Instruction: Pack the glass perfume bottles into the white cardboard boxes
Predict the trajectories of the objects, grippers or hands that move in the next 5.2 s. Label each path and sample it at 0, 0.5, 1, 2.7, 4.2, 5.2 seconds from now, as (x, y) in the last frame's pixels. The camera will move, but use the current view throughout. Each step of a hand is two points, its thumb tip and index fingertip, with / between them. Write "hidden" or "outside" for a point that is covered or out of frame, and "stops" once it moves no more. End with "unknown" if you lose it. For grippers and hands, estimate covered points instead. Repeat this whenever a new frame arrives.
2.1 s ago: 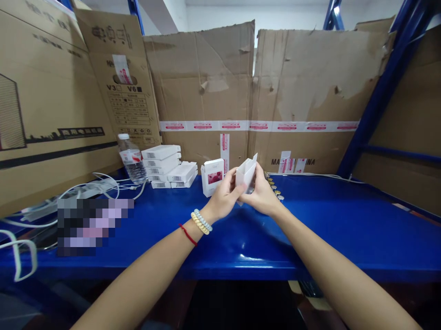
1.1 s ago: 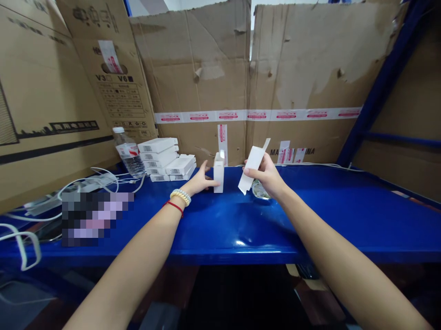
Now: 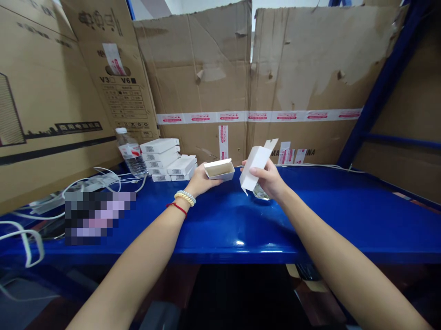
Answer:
white perfume box with pink picture: (220, 171) (230, 173) (235, 177) (229, 166) (228, 177) (231, 184)
white cardboard insert: (256, 167) (261, 162) (258, 161) hidden (233, 181) (233, 167)
left hand: (224, 181)/(221, 168) (230, 184)/(223, 177) (234, 189)/(230, 180) (230, 178)/(228, 161) (229, 187)/(227, 166) (234, 180)/(222, 162)
right hand: (248, 169)/(251, 156) (251, 164)/(256, 155) (244, 167)/(263, 148) unknown

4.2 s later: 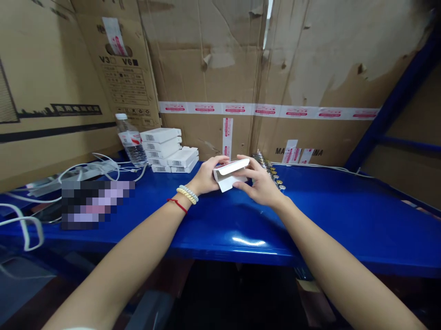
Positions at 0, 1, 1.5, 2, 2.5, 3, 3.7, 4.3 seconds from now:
white perfume box with pink picture: (229, 172) (231, 180) (233, 182) (234, 181) (231, 151) (182, 153) stops
white cardboard insert: (234, 177) (235, 163) (236, 163) (237, 163) (248, 139) (194, 149) hidden hidden
left hand: (229, 183)/(229, 161) (235, 176)/(224, 157) (236, 174)/(231, 166) (237, 180)/(225, 156) (229, 171)/(214, 143) (191, 155)/(176, 152) (184, 156)/(185, 152) (220, 172)/(208, 185)
right hand: (233, 185)/(229, 177) (238, 172)/(242, 160) (243, 176)/(243, 161) (242, 177)/(244, 175) (254, 156)/(261, 155) (264, 153)/(266, 153) (291, 152)/(289, 161) (283, 169)/(281, 171)

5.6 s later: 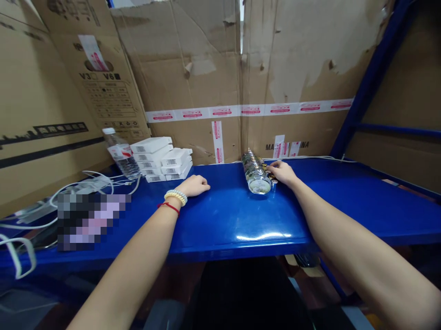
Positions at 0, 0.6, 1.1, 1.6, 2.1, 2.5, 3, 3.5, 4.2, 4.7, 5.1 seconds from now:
white perfume box with pink picture: (176, 158) (176, 158) (176, 156) (176, 156) (175, 158) (175, 158) (187, 153) (209, 160) (228, 170) stops
white cardboard insert: hidden hidden hidden hidden hidden hidden (200, 151) (225, 155) (240, 165) (234, 164) (238, 163)
left hand: (208, 187)/(203, 192) (203, 182)/(203, 184) (184, 166)/(176, 159) (185, 166)/(174, 155) (184, 162)/(166, 157) (181, 163)/(162, 158) (191, 162)/(177, 153) (200, 176)/(201, 158) (222, 186)/(220, 157) (224, 182)/(215, 152) (223, 177)/(217, 152)
right hand: (265, 168)/(267, 169) (263, 166)/(266, 168) (265, 165)/(267, 167) (264, 165)/(267, 165) (266, 161)/(273, 160) (266, 161)/(272, 161) (266, 162)/(272, 161) (271, 155)/(271, 156) (241, 162)/(241, 168) (241, 170)/(234, 161) (233, 178)/(230, 175)

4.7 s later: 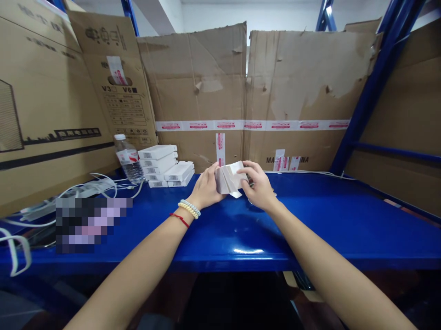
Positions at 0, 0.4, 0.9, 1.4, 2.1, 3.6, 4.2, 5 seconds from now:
white perfume box with pink picture: (227, 180) (230, 179) (230, 179) (228, 177) (227, 174) (229, 181) (221, 188) (207, 182)
left hand: (225, 192)/(218, 162) (224, 187)/(221, 163) (229, 191)/(220, 164) (222, 186)/(219, 164) (218, 186)/(216, 164) (232, 197)/(223, 170) (229, 199)/(222, 175) (210, 189)/(214, 182)
right hand: (242, 181)/(237, 171) (234, 188)/(232, 185) (232, 188)/(230, 185) (236, 183)/(239, 189) (234, 185)/(235, 184) (225, 196)/(225, 190) (242, 176)/(236, 173) (260, 194)/(264, 190)

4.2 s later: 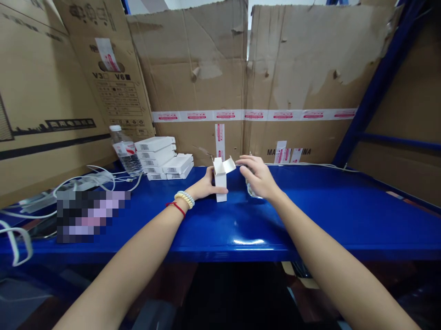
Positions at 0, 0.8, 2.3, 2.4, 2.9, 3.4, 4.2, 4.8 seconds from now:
white perfume box with pink picture: (220, 181) (207, 174) (197, 169) (194, 170) stops
left hand: (228, 191)/(221, 167) (209, 181)/(213, 174) (204, 171)/(194, 171) (202, 170)/(192, 169) (209, 165)/(199, 153) (231, 171)/(237, 167) (243, 173)/(251, 168) (242, 175)/(248, 168)
right hand: (242, 168)/(235, 164) (260, 186)/(264, 182) (257, 189)/(261, 185) (257, 188)/(261, 184) (260, 186)/(264, 182) (277, 170)/(267, 166) (270, 178)/(266, 174) (276, 181)/(272, 174)

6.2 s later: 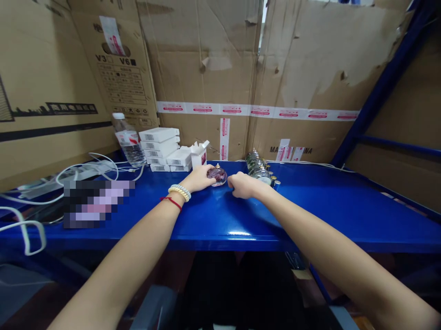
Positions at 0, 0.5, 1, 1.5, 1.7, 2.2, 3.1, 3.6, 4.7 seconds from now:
round purple glass perfume bottle: (217, 176) (219, 175) (220, 175) (220, 175) (220, 176) (223, 180) (231, 182) stops
small gold collar ring: (231, 184) (234, 191) (234, 191) (232, 190) (232, 190) (232, 170) stops
gold perfume cap: (233, 185) (243, 175) (245, 189) stops
left hand: (214, 179)/(217, 171) (218, 179)/(220, 165) (220, 179)/(220, 166) (220, 179)/(220, 166) (221, 180)/(221, 167) (228, 192)/(229, 174) (237, 196)/(232, 180) stops
right hand: (237, 192)/(231, 189) (241, 182)/(238, 180) (244, 191)/(239, 184) (237, 192)/(232, 194) (238, 192)/(233, 193) (235, 171)/(230, 170) (236, 173)/(228, 169) stops

